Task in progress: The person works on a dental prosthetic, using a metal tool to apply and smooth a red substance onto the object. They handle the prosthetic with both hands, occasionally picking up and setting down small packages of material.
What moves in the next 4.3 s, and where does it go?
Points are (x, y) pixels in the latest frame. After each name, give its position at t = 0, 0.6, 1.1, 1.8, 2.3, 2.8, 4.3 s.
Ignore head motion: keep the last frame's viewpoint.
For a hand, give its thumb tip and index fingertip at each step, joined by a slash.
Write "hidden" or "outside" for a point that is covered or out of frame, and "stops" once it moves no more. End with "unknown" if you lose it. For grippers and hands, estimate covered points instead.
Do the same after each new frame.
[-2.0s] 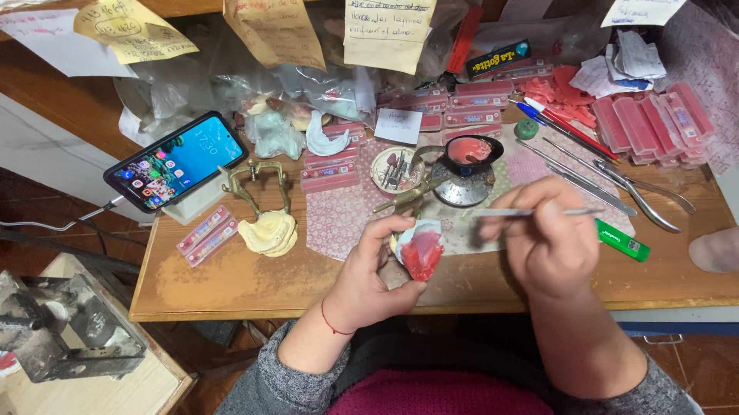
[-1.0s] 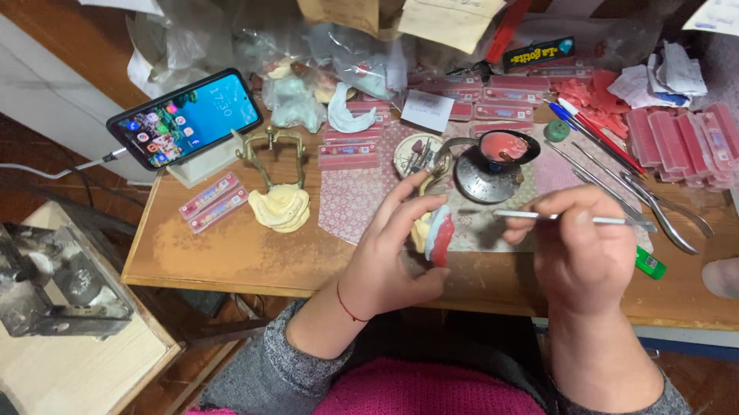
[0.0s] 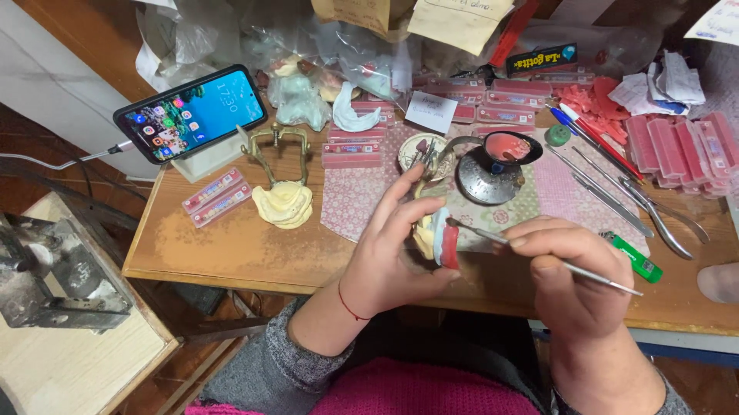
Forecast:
metal wax spatula: (543, 256) (599, 179) (589, 179) (541, 269) (518, 296) (524, 296) (535, 290)
left hand: (452, 274)/(439, 201) (449, 282)/(431, 196) (452, 282)/(425, 206) (466, 271)/(429, 206) (466, 273)/(426, 209) (468, 273)/(421, 208) (467, 275)/(417, 211)
right hand: (536, 256)/(524, 245) (623, 172)/(597, 171) (605, 171)/(584, 169) (560, 276)/(534, 264) (515, 292)/(507, 278) (519, 294)/(508, 280) (530, 285)/(520, 273)

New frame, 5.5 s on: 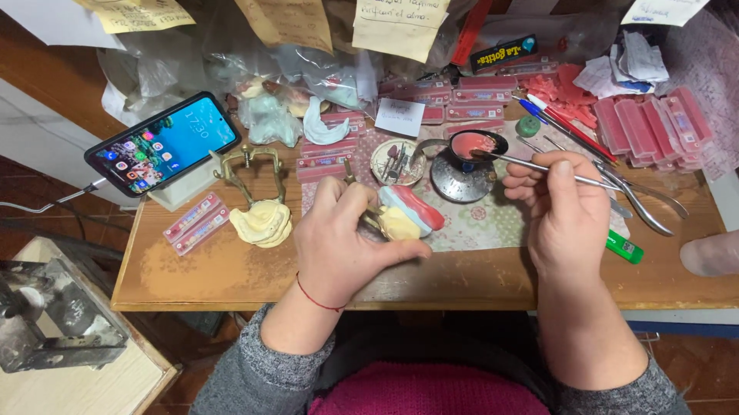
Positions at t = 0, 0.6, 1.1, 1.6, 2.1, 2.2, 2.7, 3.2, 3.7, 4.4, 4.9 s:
dental cast with red wax on brass articulator: (403, 217) (406, 218) (406, 217) (407, 218) (415, 224) stops
metal wax spatula: (547, 171) (496, 256) (486, 264) (573, 176) (551, 168) (552, 167) (503, 260) (511, 283) (503, 274) (548, 168) (554, 179)
left hand: (430, 252)/(372, 207) (432, 252)/(376, 205) (430, 252)/(376, 205) (433, 270)/(378, 204) (436, 262)/(385, 216) (436, 261)/(383, 218) (433, 262)/(376, 225) stops
right hand: (562, 164)/(541, 163) (490, 253)/(479, 239) (476, 266)/(473, 249) (585, 176)/(566, 173) (564, 158)/(542, 157) (568, 162)/(545, 160) (511, 268)/(497, 249) (508, 286)/(496, 269) (496, 277)/(485, 259) (566, 160)/(543, 158) (575, 176)/(547, 174)

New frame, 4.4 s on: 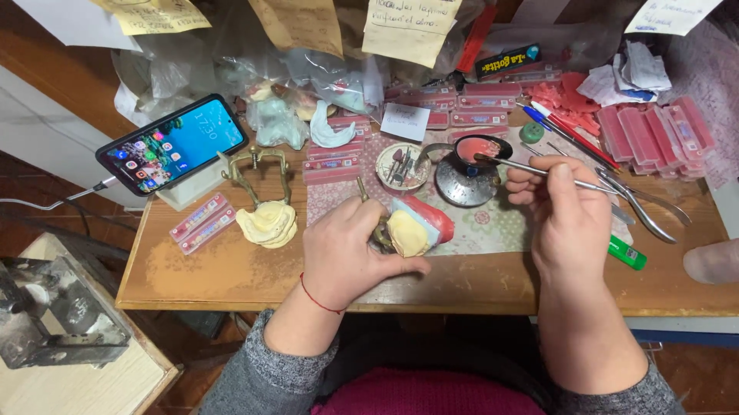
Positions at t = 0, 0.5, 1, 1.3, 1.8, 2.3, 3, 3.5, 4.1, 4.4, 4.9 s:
dental cast with red wax on brass articulator: (413, 227) (412, 227) (413, 227) (411, 226) (414, 232) (423, 250) (415, 237) (408, 225) (410, 227) stops
metal wax spatula: (547, 174) (554, 185) (508, 262) (516, 277) (509, 272) (508, 256) (523, 287) (562, 184) (548, 180) (527, 234) (503, 251)
left hand: (431, 270)/(377, 227) (432, 270)/(376, 228) (432, 268)/(379, 224) (432, 268)/(378, 227) (433, 275)/(385, 226) (434, 288)/(386, 237) (432, 281)/(387, 229) (426, 266)/(390, 225) (419, 260)/(396, 245) (424, 260)/(405, 239) (423, 259)/(400, 240)
right hand: (565, 166)/(542, 164) (574, 182)/(547, 180) (523, 271)/(503, 256) (516, 276)/(506, 265) (513, 283)/(500, 260) (508, 261)/(492, 245) (526, 285)/(509, 276) (579, 189)/(558, 187) (566, 175)/(544, 177) (542, 234)/(519, 229) (497, 242)/(489, 233)

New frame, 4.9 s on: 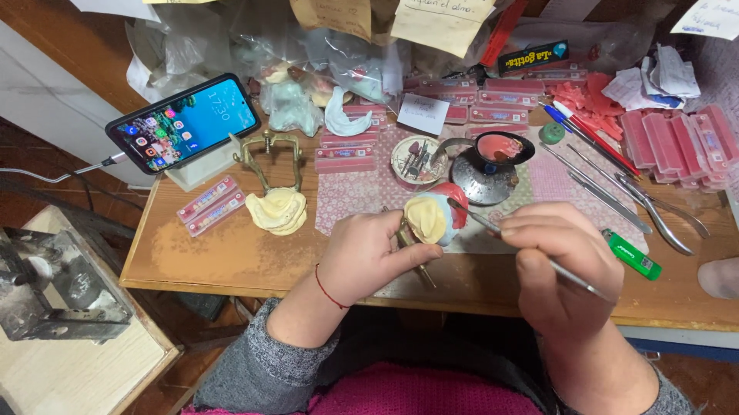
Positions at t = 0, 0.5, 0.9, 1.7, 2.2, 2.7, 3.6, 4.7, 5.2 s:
metal wax spatula: (529, 250) (600, 183) (573, 176) (529, 254) (523, 274) (574, 185) (512, 250) (572, 179) (514, 250)
left hand: (440, 254)/(415, 233) (438, 255)/(429, 239) (440, 255)/(434, 240) (441, 255)/(429, 236) (440, 253)/(432, 235) (434, 248)/(436, 230) (430, 240)/(429, 246) (423, 236)/(412, 258) (423, 234)/(412, 257)
right hand: (524, 241)/(515, 231) (602, 177)/(580, 184) (591, 169)/(569, 167) (524, 249)/(514, 237) (514, 270)/(510, 256) (595, 180)/(577, 178) (514, 255)/(505, 236) (592, 173)/(568, 169) (518, 248)/(503, 235)

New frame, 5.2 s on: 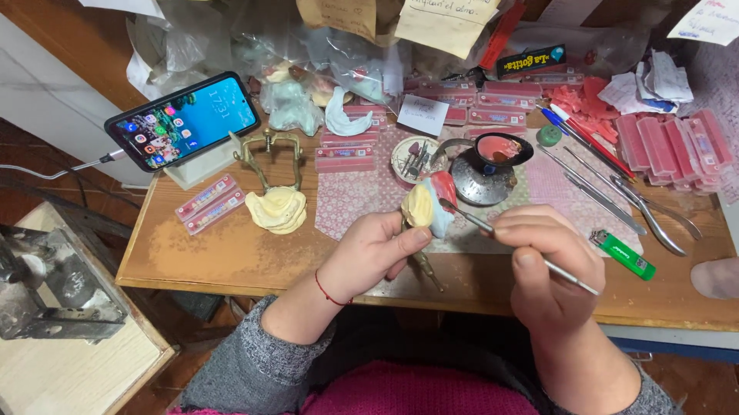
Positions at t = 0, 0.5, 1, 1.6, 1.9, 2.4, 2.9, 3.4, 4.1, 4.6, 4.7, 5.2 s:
dental cast with red wax on brass articulator: (426, 210) (424, 208) (425, 208) (422, 211) (421, 209) (418, 209) (424, 211) (424, 216) (422, 216) (427, 216) (428, 214) (405, 211)
metal wax spatula: (518, 247) (515, 263) (558, 244) (580, 181) (532, 239) (581, 220) (584, 179) (528, 241) (562, 246) (604, 185) (610, 186) (631, 199)
left hand: (426, 232)/(414, 255) (424, 231)/(417, 252) (421, 229)/(410, 254) (422, 232)/(424, 249) (420, 230)/(416, 251) (419, 232)/(415, 250) (418, 229)/(418, 252) (416, 231)/(415, 258) (415, 231)/(414, 257) (415, 231)/(434, 256) (411, 229)/(434, 254) (401, 246)/(427, 244)
right hand: (523, 244)/(508, 232) (511, 261)/(503, 247) (545, 241)/(535, 238) (593, 176)/(573, 178) (545, 244)/(526, 236) (580, 229)/(558, 219) (599, 174)/(576, 178) (534, 246)/(516, 240) (551, 247)/(534, 230) (610, 175)/(593, 171) (614, 177)/(597, 177) (653, 202)/(619, 196)

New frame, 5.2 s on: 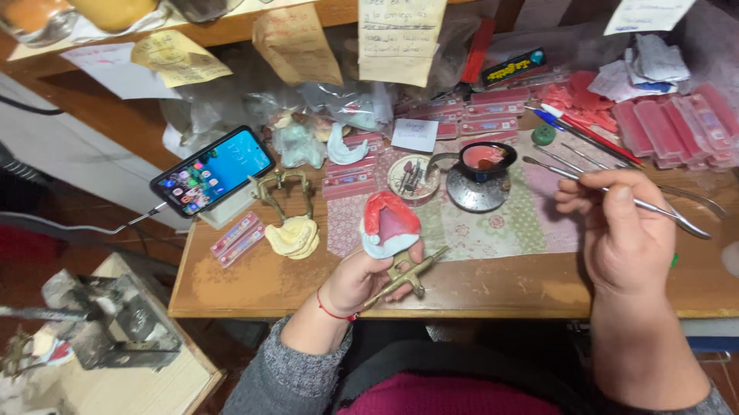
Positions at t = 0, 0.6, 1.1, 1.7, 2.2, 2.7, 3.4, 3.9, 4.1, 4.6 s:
metal wax spatula: (603, 189) (598, 206) (589, 210) (562, 176) (538, 204) (453, 243) (457, 249) (465, 250) (470, 250) (457, 252)
left hand: (388, 260)/(415, 256) (396, 248)/(433, 245) (396, 250)/(427, 249) (387, 260)/(396, 208) (381, 256)/(404, 219) (380, 258)/(413, 221) (382, 257)/(409, 221) stops
right hand: (622, 189)/(593, 188) (615, 203)/(592, 211) (604, 205)/(581, 215) (579, 167)/(558, 169) (550, 197)/(533, 206) (463, 239)/(449, 239) (462, 247)/(448, 247) (468, 246)/(455, 249) (471, 249)/(459, 253) (466, 249)/(451, 248)

